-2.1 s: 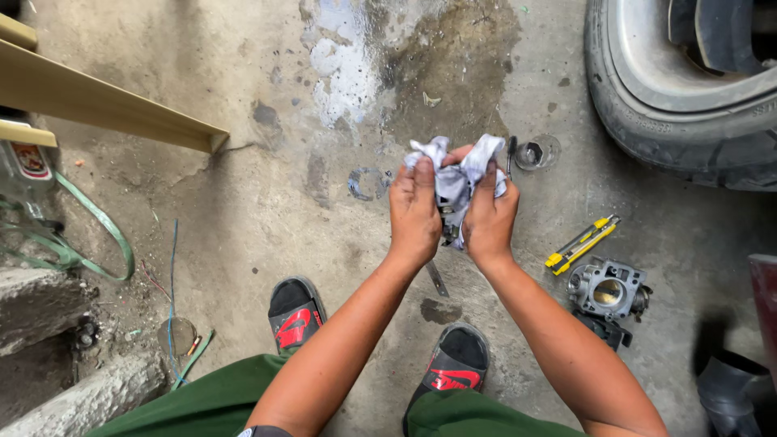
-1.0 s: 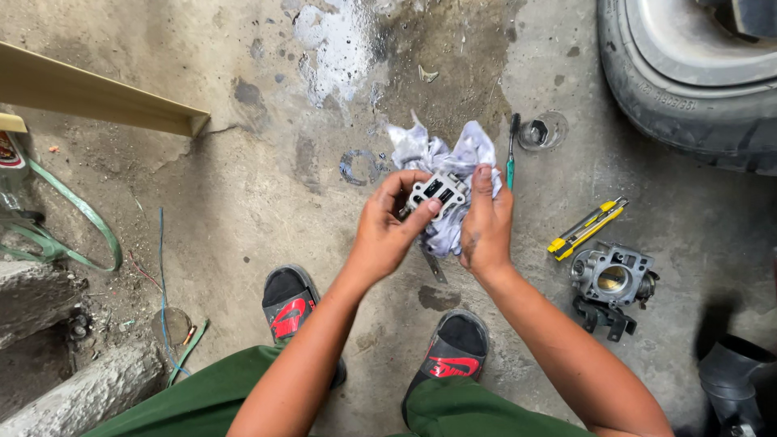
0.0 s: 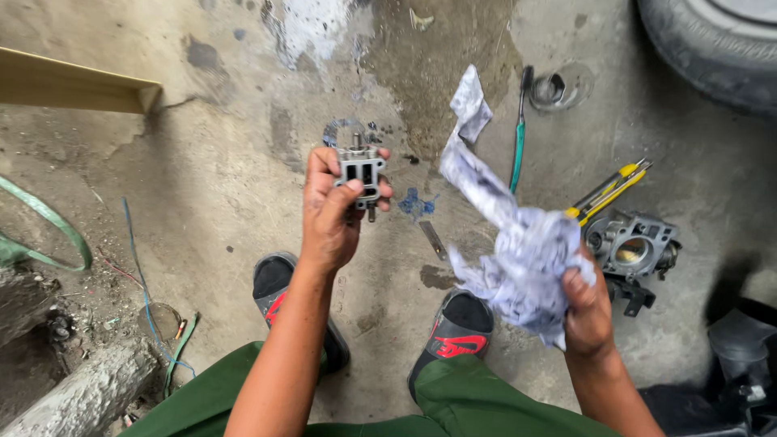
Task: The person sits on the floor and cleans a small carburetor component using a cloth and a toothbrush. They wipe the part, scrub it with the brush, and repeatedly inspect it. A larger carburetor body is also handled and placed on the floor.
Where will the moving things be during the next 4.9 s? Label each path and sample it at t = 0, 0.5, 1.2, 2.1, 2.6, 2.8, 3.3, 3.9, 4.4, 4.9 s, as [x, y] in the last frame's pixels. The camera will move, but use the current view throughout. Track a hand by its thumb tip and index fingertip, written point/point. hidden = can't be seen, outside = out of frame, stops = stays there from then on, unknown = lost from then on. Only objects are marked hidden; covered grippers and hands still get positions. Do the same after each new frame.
stained white cloth rag: [528, 261] [476, 291] [534, 283] [520, 290] [522, 272] [534, 278] [526, 272] [535, 251] [523, 258] [529, 252]
small slotted metal carburetor component: [361, 176] [361, 189] [477, 279] [494, 276] [492, 261] [503, 263] [495, 254] [492, 241] [483, 251] [495, 242]
left hand: [358, 183]/[338, 169] [363, 191]/[340, 177] [462, 253]/[498, 254] [483, 269]/[502, 251] [487, 265]/[498, 239] [497, 271]/[506, 243] [491, 262]/[496, 234] [485, 249]/[494, 227] [476, 250]/[487, 234] [489, 245]/[499, 226]
right hand: [571, 279]/[547, 230] [512, 316]/[505, 297] [528, 313]/[536, 316] [521, 296]/[533, 286] [504, 288]/[508, 271] [516, 275]/[532, 267] [502, 279]/[504, 267] [504, 270]/[509, 253] [497, 255]/[508, 248] [498, 260]/[505, 251]

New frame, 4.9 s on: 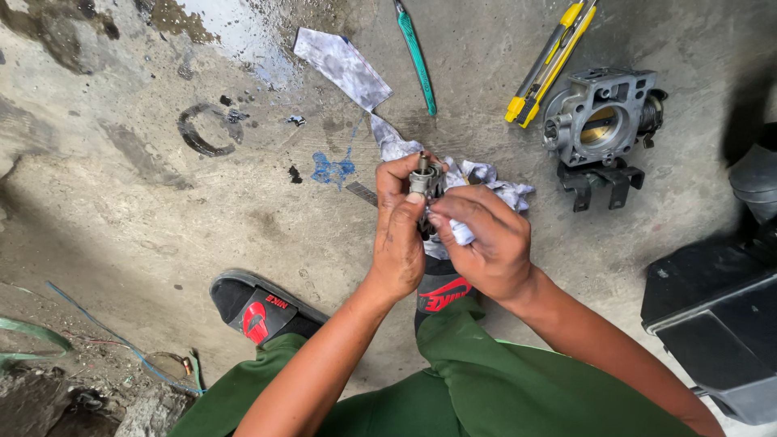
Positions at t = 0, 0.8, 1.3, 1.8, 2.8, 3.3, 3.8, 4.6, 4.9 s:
stained white cloth rag: [471, 188] [543, 213] [553, 213] [474, 192] [472, 202] [477, 194] [466, 188] [449, 183] [450, 191]
small slotted metal carburetor component: [425, 189] [423, 202] [439, 214] [433, 191] [429, 200] [426, 186] [419, 188] [419, 186] [415, 183]
left hand: [417, 199]/[426, 165] [390, 173]/[440, 163] [406, 185]/[455, 177] [420, 201]/[426, 165] [430, 215]/[421, 175] [420, 201]/[415, 165] [412, 196]/[411, 169] [400, 178]/[411, 159] [404, 178]/[417, 157]
right hand: [434, 214]/[437, 202] [577, 218]/[560, 181] [579, 218]/[570, 207] [460, 205]/[464, 188] [445, 201]/[452, 189] [443, 216]/[448, 193] [447, 204]/[446, 185] [446, 191]/[445, 173] [442, 192]/[442, 173]

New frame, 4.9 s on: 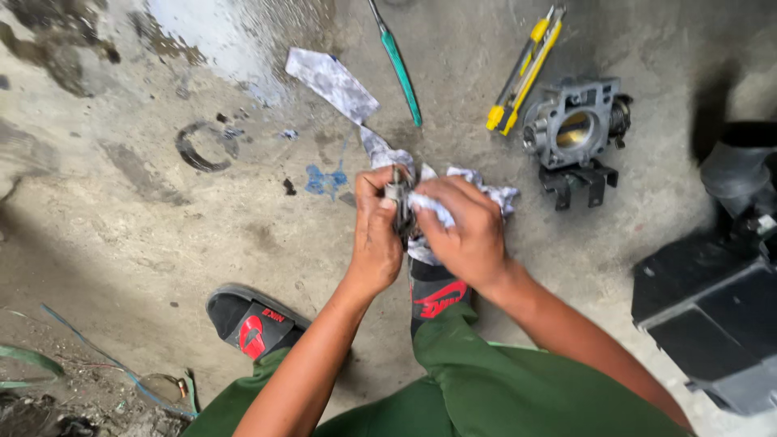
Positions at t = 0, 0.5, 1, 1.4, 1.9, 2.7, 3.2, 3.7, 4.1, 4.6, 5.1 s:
stained white cloth rag: [432, 206] [466, 221] [429, 228] [441, 201] [458, 209] [440, 227] [431, 209] [390, 228] [438, 224] [420, 231] [393, 216]
small slotted metal carburetor component: [398, 200] [391, 229] [376, 195] [370, 210] [376, 212] [334, 192] [342, 193] [367, 197] [393, 199] [425, 200] [409, 196]
left hand: [386, 196]/[399, 175] [362, 204]/[396, 194] [349, 182]/[371, 163] [346, 190]/[380, 177] [355, 198]/[383, 184] [320, 176]/[334, 149] [277, 175]/[341, 153] [308, 191]/[378, 153] [348, 190]/[352, 161] [433, 235]/[424, 190] [361, 184]/[378, 189]
right hand: [424, 208]/[423, 190] [477, 241]/[477, 223] [428, 229]/[416, 214] [429, 248]/[413, 224] [399, 265]/[378, 236] [461, 214]/[453, 202] [419, 248]/[419, 213] [417, 243]/[422, 196] [461, 207]/[458, 174] [411, 232]/[419, 198] [390, 246]/[402, 176]

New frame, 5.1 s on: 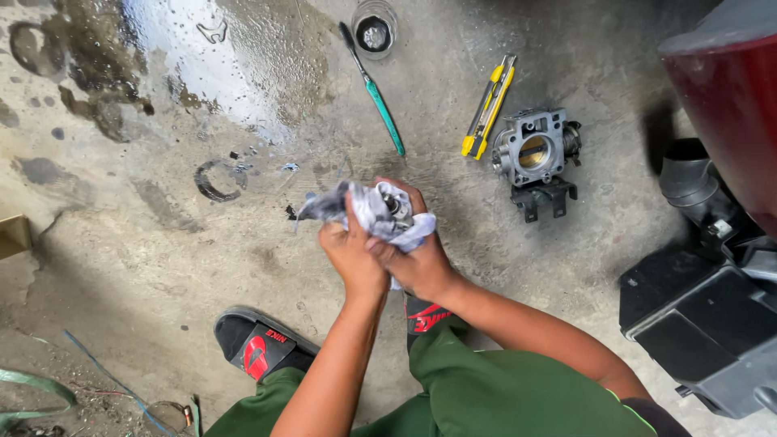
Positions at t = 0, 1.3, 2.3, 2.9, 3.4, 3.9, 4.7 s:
stained white cloth rag: [376, 216] [362, 197] [58, 174] [159, 127] [27, 153] [180, 220] [129, 237]
small slotted metal carburetor component: [392, 204] [411, 189] [125, 133] [214, 174] [268, 193] [226, 228] [292, 228]
left hand: [352, 197]/[367, 202] [327, 174]/[349, 158] [14, 111]/[105, 61] [170, 125]/[191, 130] outside/[58, 88] [223, 248]/[206, 216] [180, 244]/[130, 200]
right hand: [374, 240]/[384, 186] [431, 157]/[399, 152] [101, 136]/[122, 63] [176, 214]/[186, 140] [314, 185]/[271, 166] [276, 216]/[226, 187] [357, 188]/[280, 197]

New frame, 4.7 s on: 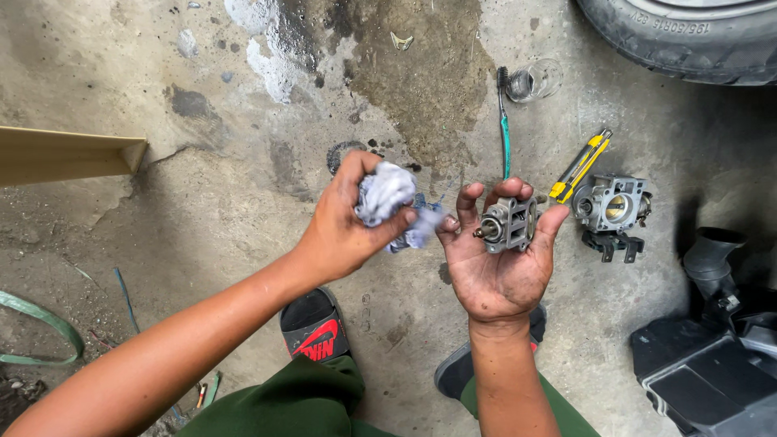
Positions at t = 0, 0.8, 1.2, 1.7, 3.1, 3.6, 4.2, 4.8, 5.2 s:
stained white cloth rag: [391, 200] [416, 235] [425, 228] [353, 216] [367, 213] [352, 225] stops
small slotted metal carburetor component: [507, 225] [477, 198] [476, 220] [386, 252] [394, 200] [420, 217] [349, 225] [351, 220] [358, 206]
left hand: [411, 216]/[391, 173] [413, 250]/[433, 224] [408, 249]/[419, 205] [361, 217]/[383, 204] [373, 220]/[382, 208] [347, 284]/[355, 214] [357, 208]/[367, 203] [362, 202]/[370, 197] [374, 201]/[378, 189]
right hand: [569, 208]/[525, 200] [535, 198]/[491, 177] [464, 244]/[477, 210] [361, 246]/[387, 204] [392, 218]/[402, 194] [433, 194]/[433, 180] [593, 143]/[608, 149] [580, 146]/[592, 148] [602, 185]/[610, 174]

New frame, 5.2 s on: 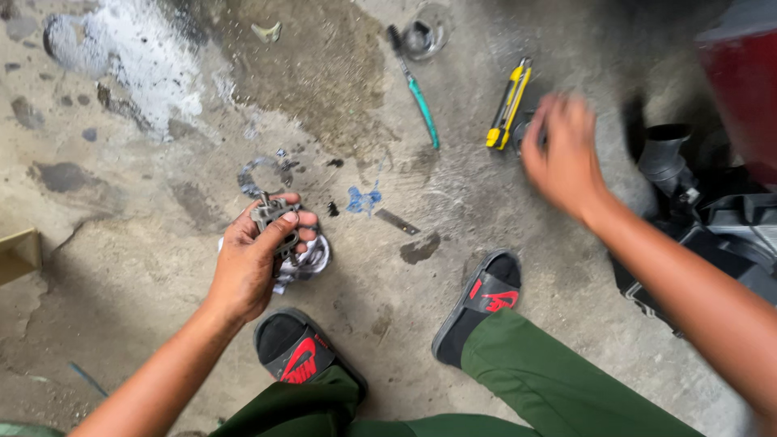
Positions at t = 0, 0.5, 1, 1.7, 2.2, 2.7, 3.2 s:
small slotted metal carburetor component: [279, 226] [537, 139] [574, 118] hidden hidden hidden hidden
large metal carburetor body with brass plate: [561, 138] [561, 138] [580, 132] outside hidden outside outside
left hand: [293, 216]/[297, 199] [623, 130]/[555, 118] [655, 77]/[580, 56] unknown
right hand: [530, 120]/[535, 105] [666, 101]/[647, 93] [684, 32]/[656, 23] unknown

